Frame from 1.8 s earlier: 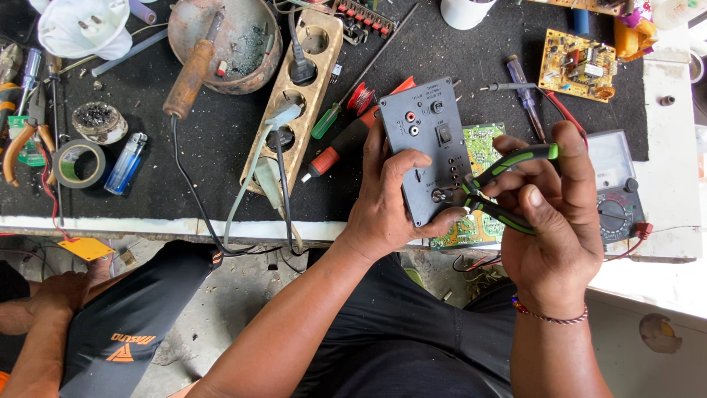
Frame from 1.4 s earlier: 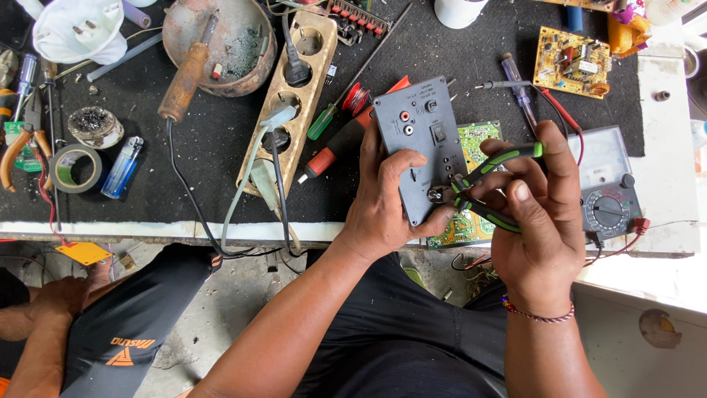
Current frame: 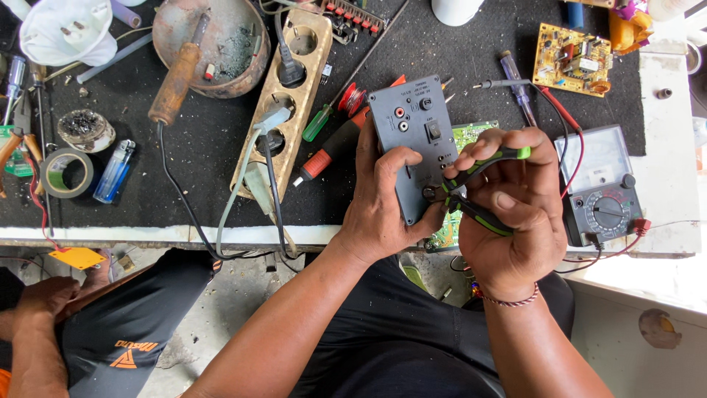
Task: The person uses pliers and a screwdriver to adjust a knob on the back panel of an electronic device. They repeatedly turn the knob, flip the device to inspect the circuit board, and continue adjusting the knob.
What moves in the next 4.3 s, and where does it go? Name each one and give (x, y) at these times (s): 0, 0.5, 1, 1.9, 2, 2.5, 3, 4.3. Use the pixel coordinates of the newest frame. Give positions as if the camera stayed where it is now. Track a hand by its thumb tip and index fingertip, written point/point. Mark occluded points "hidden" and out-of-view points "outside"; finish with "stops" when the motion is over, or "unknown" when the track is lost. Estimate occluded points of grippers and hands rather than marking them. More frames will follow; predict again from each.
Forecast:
dark grey device panel with attached circuit board: (416, 150) (413, 149) (412, 150) (425, 153) (425, 155) (401, 161) (370, 157) (385, 160)
green and black pliers: (475, 188) (467, 187) (451, 183) (456, 186) (483, 159) (479, 134) (486, 164) (486, 164)
clear-handled yellowish screwdriver: hidden hidden hidden hidden hidden (428, 123) (428, 123) (439, 109)
left hand: (441, 198)/(414, 161) (441, 200)/(409, 158) (439, 202)/(408, 159) (448, 211)/(420, 158) (448, 211)/(418, 163) (429, 220)/(384, 160) (392, 208)/(350, 143) (402, 216)/(362, 153)
right hand: (499, 208)/(510, 147) (494, 211)/(500, 147) (494, 202)/(490, 149) (516, 156)/(473, 143) (543, 122)/(515, 112) (456, 112)/(453, 93) (439, 116)/(445, 91) (450, 95)/(446, 91)

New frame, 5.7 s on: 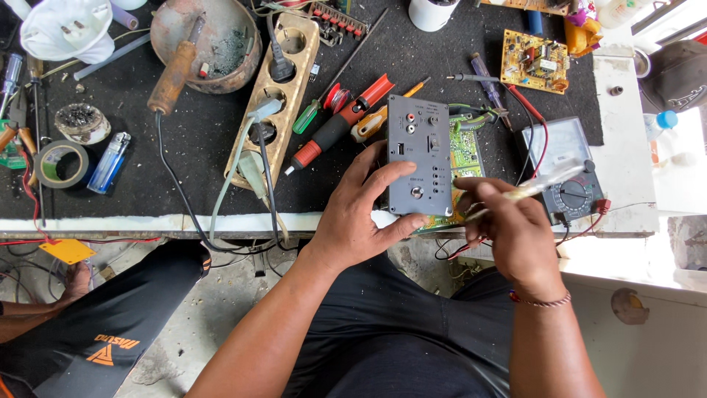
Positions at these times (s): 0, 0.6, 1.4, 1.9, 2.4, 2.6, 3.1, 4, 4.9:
dark grey device panel with attached circuit board: (420, 156) (404, 154) (400, 154) (401, 154) (401, 154) (400, 153) (398, 154) (391, 150) (388, 151)
clear-handled yellowish screwdriver: (526, 190) (486, 250) (460, 236) (457, 238) (459, 237) (454, 239) (447, 246) (538, 131) (489, 123)
left hand: (423, 219)/(410, 166) (420, 219)/(396, 166) (421, 215)/(392, 170) (418, 215)/(402, 163) (420, 217)/(399, 162) (419, 216)/(399, 162) (414, 210)/(397, 162) (411, 210)/(384, 155) (408, 214)/(371, 154)
right hand: (485, 189)/(457, 187) (439, 225)/(442, 215) (417, 217)/(420, 204) (418, 213)/(419, 202) (418, 217)/(420, 208) (417, 215)/(417, 206) (415, 211)/(415, 204) (503, 147)/(511, 174) (481, 129)/(472, 114)

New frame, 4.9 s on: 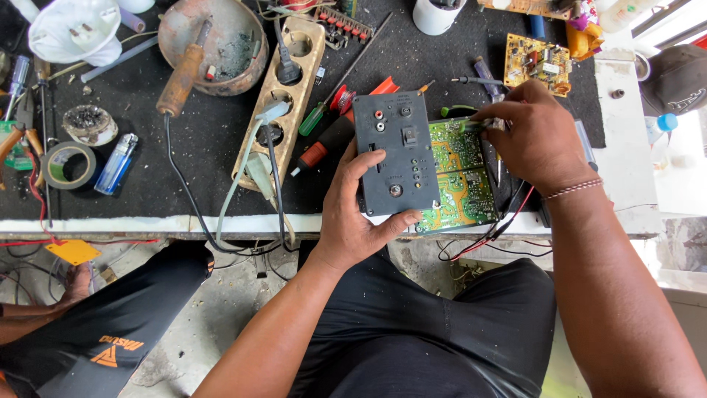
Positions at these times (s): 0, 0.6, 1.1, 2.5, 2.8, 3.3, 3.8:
green and black pliers: (473, 116) (481, 93) (560, 75) (455, 159) (450, 163) (453, 163) (452, 171)
clear-handled yellowish screwdriver: (495, 126) (459, 95) stops
left hand: (415, 215)/(379, 156) (422, 217)/(387, 157) (424, 217)/(390, 155) (430, 216)/(394, 162) stops
right hand: (485, 132)/(477, 117) (480, 108)/(488, 94) (561, 98)/(574, 83) (483, 141)/(495, 89) (475, 154)/(483, 94) (473, 156)/(495, 106) (472, 179)/(499, 117)

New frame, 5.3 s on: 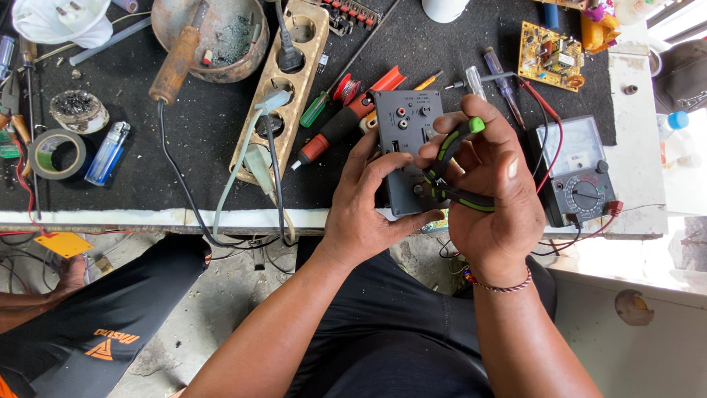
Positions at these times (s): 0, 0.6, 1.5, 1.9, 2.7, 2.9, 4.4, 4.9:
green and black pliers: (453, 174) (455, 170) (439, 171) (472, 133) (459, 172) (458, 172) (447, 168) (493, 73)
left hand: (438, 215)/(406, 156) (436, 211)/(407, 156) (432, 217)/(400, 163) (434, 217)/(403, 156) (436, 217)/(405, 155) (436, 218)/(404, 154) (435, 218)/(405, 158) (425, 212)/(383, 152)
right hand: (509, 164)/(467, 104) (485, 166)/(469, 112) (489, 164)/(421, 147) (515, 104)/(480, 59) (500, 169)/(499, 101) (495, 175)/(493, 101) (480, 144)/(438, 128) (523, 9)/(511, 10)

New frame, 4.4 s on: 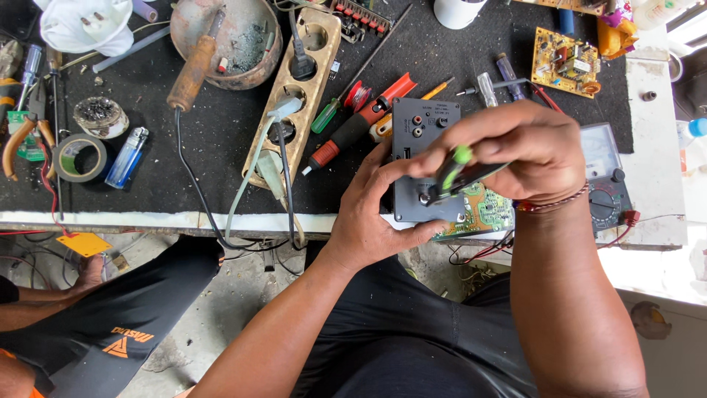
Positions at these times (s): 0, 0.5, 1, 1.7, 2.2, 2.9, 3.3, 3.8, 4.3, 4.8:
dark grey device panel with attached circuit board: (429, 159) (408, 154) (407, 154) (419, 159) stops
green and black pliers: (455, 177) (504, 82) (459, 101) stops
clear-handled yellowish screwdriver: (489, 95) (489, 95) (489, 95) (545, 81) (556, 201) (504, 232) (499, 223) (507, 222) (498, 230) (498, 227)
left hand: (444, 226)/(413, 166) (433, 220)/(391, 160) (431, 218)/(389, 161) (439, 221)/(405, 164) (442, 218)/(413, 164) (443, 216)/(417, 166) stops
right hand: (489, 154)/(447, 138) (535, 19)/(522, 20) (490, 43)/(494, 29) (542, 84)/(531, 74) (537, 197)/(496, 201) (451, 216)/(455, 207) (450, 208)/(450, 200) (454, 204)/(455, 200) (448, 210)/(448, 203) (449, 205)/(448, 204)

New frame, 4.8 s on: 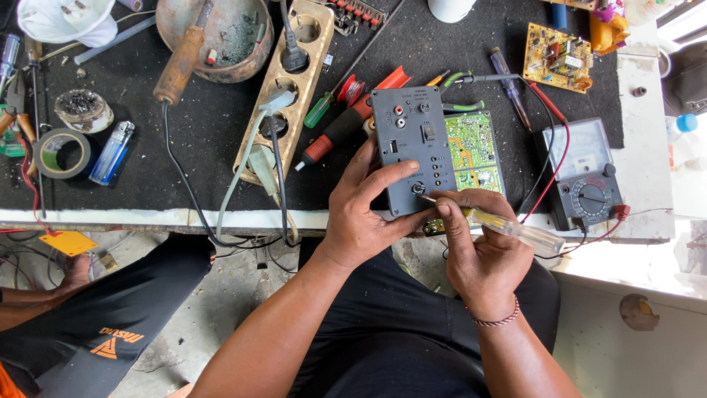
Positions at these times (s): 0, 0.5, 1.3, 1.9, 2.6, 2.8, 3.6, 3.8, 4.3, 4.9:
dark grey device panel with attached circuit board: (413, 150) (409, 151) (383, 140) (398, 151) (418, 215) (433, 250) (459, 265) (457, 265) (457, 269) (461, 259)
green and black pliers: (454, 94) (454, 94) (454, 94) (442, 91) (660, 178) (648, 241) (599, 285) (595, 282) (602, 290) (596, 329)
clear-handled yellowish screwdriver: (494, 222) (559, 175) (481, 89) (484, 95) (487, 102) stops
left hand: (437, 209)/(413, 164) (431, 212)/(402, 164) (408, 204)/(365, 144) (422, 220)/(376, 153) (353, 179)/(406, 171) (383, 226)/(395, 243) (443, 276)/(468, 271) (432, 286)/(461, 266) (424, 295)/(458, 273) (435, 275)/(443, 220)
right hand: (444, 201)/(443, 200) (510, 162)/(503, 165) (453, 103)/(460, 101) (449, 95)/(445, 92) (638, 159)/(622, 136) (649, 211)/(618, 196) (522, 267)/(532, 256) (521, 265)/(533, 254) (523, 269)/(531, 258) (530, 302)/(521, 286)

